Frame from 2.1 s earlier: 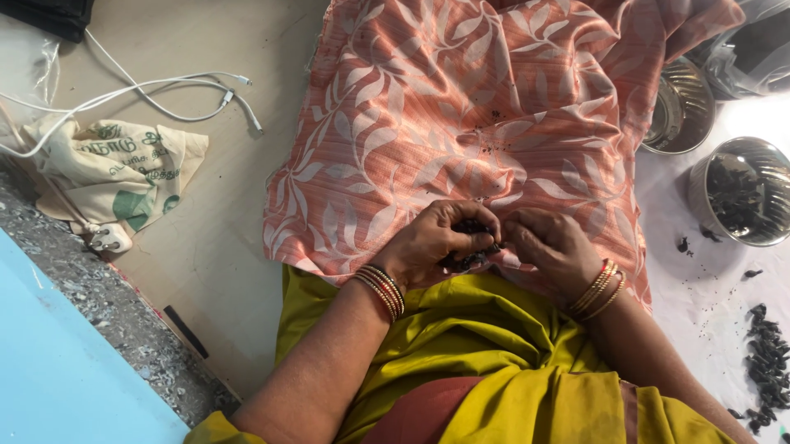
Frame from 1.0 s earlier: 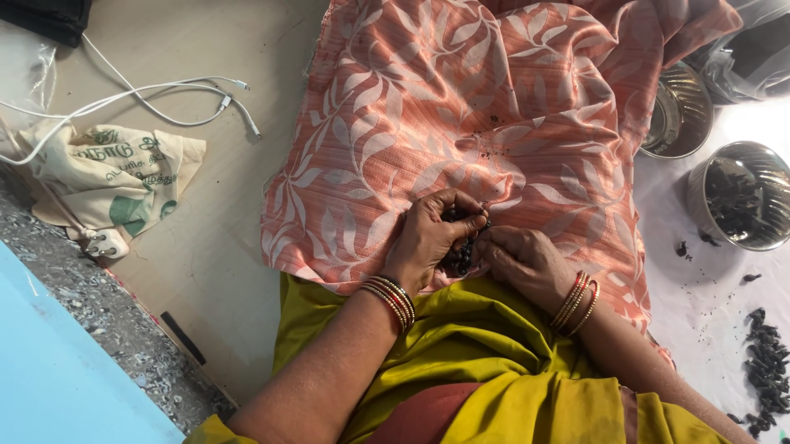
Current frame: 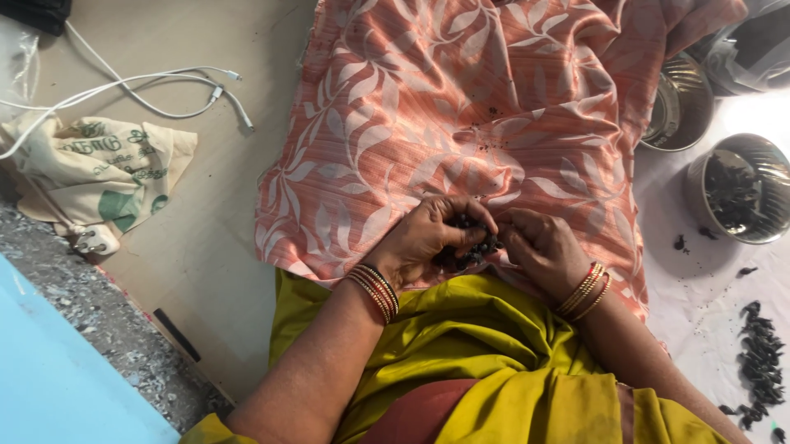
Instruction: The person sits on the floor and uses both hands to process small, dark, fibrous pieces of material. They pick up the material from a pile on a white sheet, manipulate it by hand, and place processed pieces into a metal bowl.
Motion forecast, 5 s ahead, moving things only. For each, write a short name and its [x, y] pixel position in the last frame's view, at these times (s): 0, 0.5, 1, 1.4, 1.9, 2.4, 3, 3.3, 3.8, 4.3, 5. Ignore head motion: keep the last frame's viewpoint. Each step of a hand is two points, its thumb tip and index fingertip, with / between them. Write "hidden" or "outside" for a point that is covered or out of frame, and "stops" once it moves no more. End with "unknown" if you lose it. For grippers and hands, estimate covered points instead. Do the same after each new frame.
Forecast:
left hand: [485, 231]/[489, 226] [481, 224]/[484, 220] [482, 221]/[480, 215] [488, 225]/[492, 219] [480, 210]/[482, 206] [478, 206]/[479, 201] [472, 195]/[481, 186] [480, 206]/[480, 196] [482, 220]/[485, 212] [478, 211]/[474, 203] [480, 208]/[482, 208]
right hand: [506, 231]/[494, 230] [511, 229]/[505, 224] [538, 264]/[520, 260] [532, 259]/[516, 241] [611, 210]/[593, 153] [656, 258]/[553, 167] [541, 241]/[524, 256] [582, 188]/[520, 197] [693, 187]/[670, 207] [561, 261]/[534, 247] [646, 201]/[575, 174]

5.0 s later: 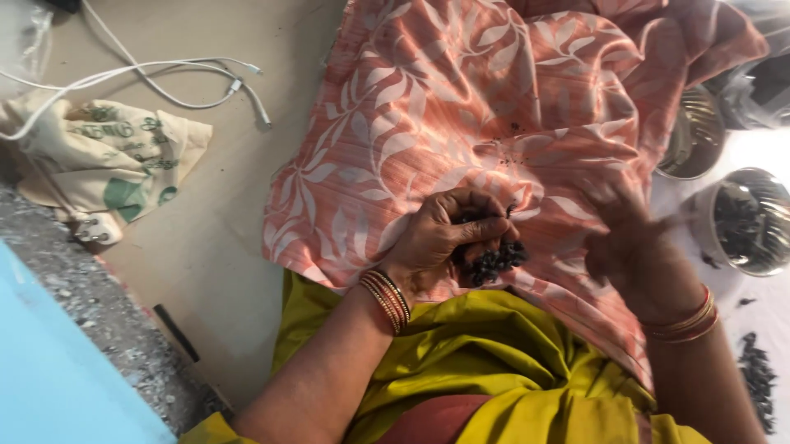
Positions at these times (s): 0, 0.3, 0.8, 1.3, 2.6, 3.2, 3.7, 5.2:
bunch of dark fibrous pieces: [491, 259] [492, 260] [486, 262] [489, 258] [496, 258] [493, 261] [496, 263] [477, 246]
left hand: [500, 220]/[502, 219] [494, 217]/[494, 217] [501, 222]/[497, 210] [497, 224]/[502, 214] [505, 223]/[500, 216] [497, 217]/[503, 201] [501, 232]/[509, 227] [479, 237]/[471, 238]
right hand: [671, 219]/[595, 188] [746, 273]/[647, 245] [580, 294]/[504, 226] [632, 232]/[613, 220] [756, 233]/[669, 229] [574, 261]/[508, 231] [683, 238]/[680, 224] [697, 263]/[700, 255]

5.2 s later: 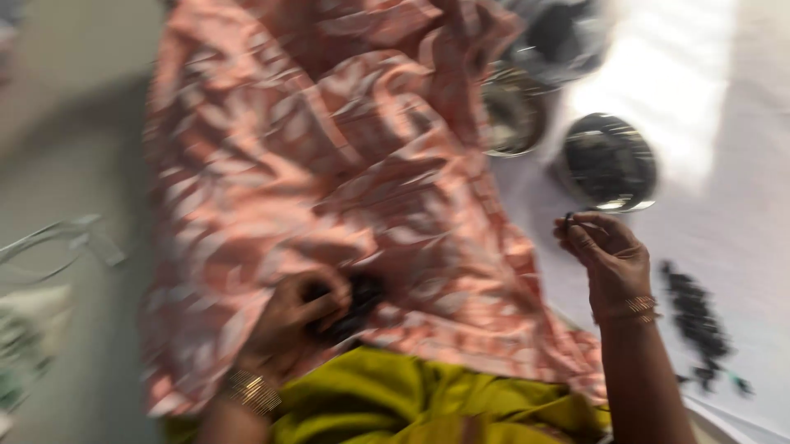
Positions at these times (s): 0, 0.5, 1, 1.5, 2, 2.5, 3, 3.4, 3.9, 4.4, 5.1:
bunch of dark fibrous pieces: [346, 306] [334, 319] [328, 324] [343, 320] [338, 313] [349, 322] [351, 314] [345, 312] [357, 322] [356, 315] [342, 333]
small dark piece: [568, 222] [357, 285] [354, 289] [349, 291] [352, 282] [385, 323] [374, 287] [379, 298] [388, 314] [382, 295] [371, 300]
left hand: [341, 298]/[339, 300] [340, 290]/[348, 280] [340, 294]/[344, 284] [336, 293]/[339, 289] [345, 281]/[343, 280] [374, 311]/[378, 304] [365, 286]/[363, 278] [375, 295]/[373, 288] [379, 303]/[379, 296] [382, 304]/[385, 283] [368, 314]/[357, 301]
right hand: [579, 229]/[579, 219] [374, 283]/[374, 275] [374, 282]/[374, 275] [381, 280]/[370, 277] [365, 314]/[360, 309] [406, 312]/[397, 315] [375, 318]/[380, 324] [386, 291]/[394, 295] [390, 290]/[396, 292] [403, 280]/[413, 283] [427, 298]/[398, 270]

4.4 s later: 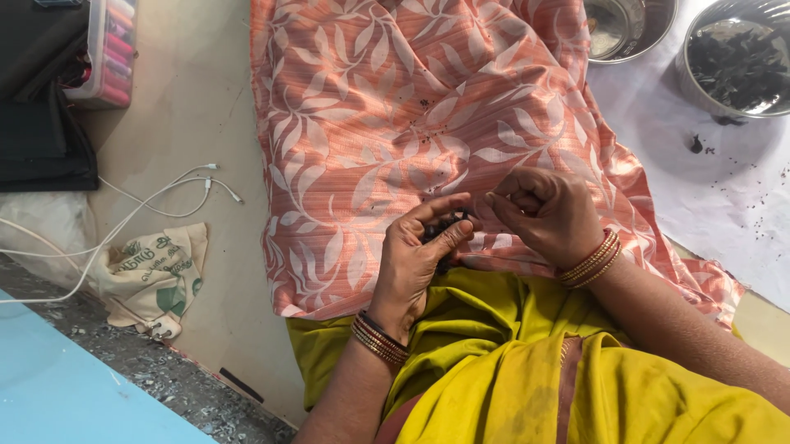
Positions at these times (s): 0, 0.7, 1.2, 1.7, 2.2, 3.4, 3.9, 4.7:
bunch of dark fibrous pieces: [444, 238] [432, 251] [424, 250] [412, 249] [426, 251] [423, 248] [422, 256] [426, 261]
small dark piece: [469, 218] [460, 220] [453, 223] hidden hidden hidden hidden hidden
left hand: [470, 226]/[472, 206] [457, 233]/[446, 221] [454, 235]/[447, 227] [434, 226]/[434, 218] [463, 251]/[469, 238] [452, 244]/[447, 228] [439, 234]/[443, 216] [456, 245]/[450, 231]
right hand: [491, 202]/[501, 206] [518, 219]/[485, 193] [491, 300]/[449, 205] [566, 166]/[512, 180] [717, 112]/[696, 143] [599, 205]/[490, 159] [517, 285]/[462, 234] [594, 155]/[580, 153]

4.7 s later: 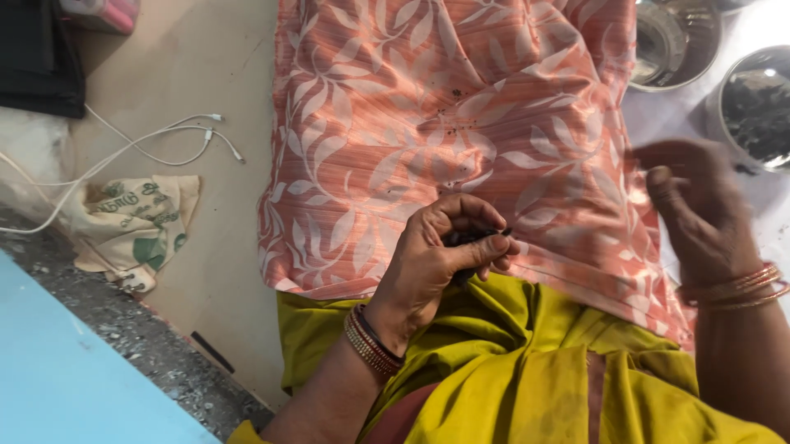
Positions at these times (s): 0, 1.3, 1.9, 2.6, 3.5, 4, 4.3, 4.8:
bunch of dark fibrous pieces: [464, 249] [457, 241] [460, 237] [468, 229] [467, 221] [515, 219] stops
left hand: [500, 238]/[494, 223] [488, 226]/[478, 216] [493, 225]/[483, 212] [497, 228]/[485, 215] [464, 209]/[452, 195] [513, 182]/[506, 171] [523, 182]/[516, 168] [528, 210]/[524, 197]
right hand: [654, 170]/[634, 166] [594, 217]/[582, 161] [638, 206]/[563, 187] [549, 237]/[532, 248] [742, 191]/[718, 199] [562, 229]/[524, 156] [572, 171]/[549, 180] [752, 216]/[723, 224]

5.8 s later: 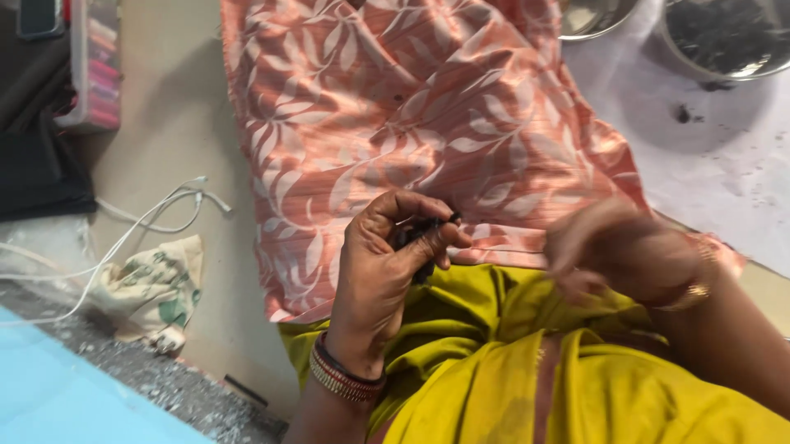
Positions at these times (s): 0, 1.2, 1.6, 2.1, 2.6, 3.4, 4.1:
bunch of dark fibrous pieces: [421, 244] [429, 242] [434, 239] [439, 228] [421, 233] [417, 228] [417, 227]
small dark piece: hidden hidden hidden hidden hidden [781, 184] [645, 168]
left hand: [447, 227]/[441, 215] [454, 232]/[452, 222] [480, 258]/[478, 244] [474, 282]/[481, 274] [464, 274]/[466, 266] [475, 260]/[476, 252] [488, 261]/[490, 250]
right hand: [653, 222]/[557, 260] [533, 206]/[468, 223] [644, 120]/[598, 123] [682, 149]/[660, 173] outside outside [666, 170]/[664, 150]

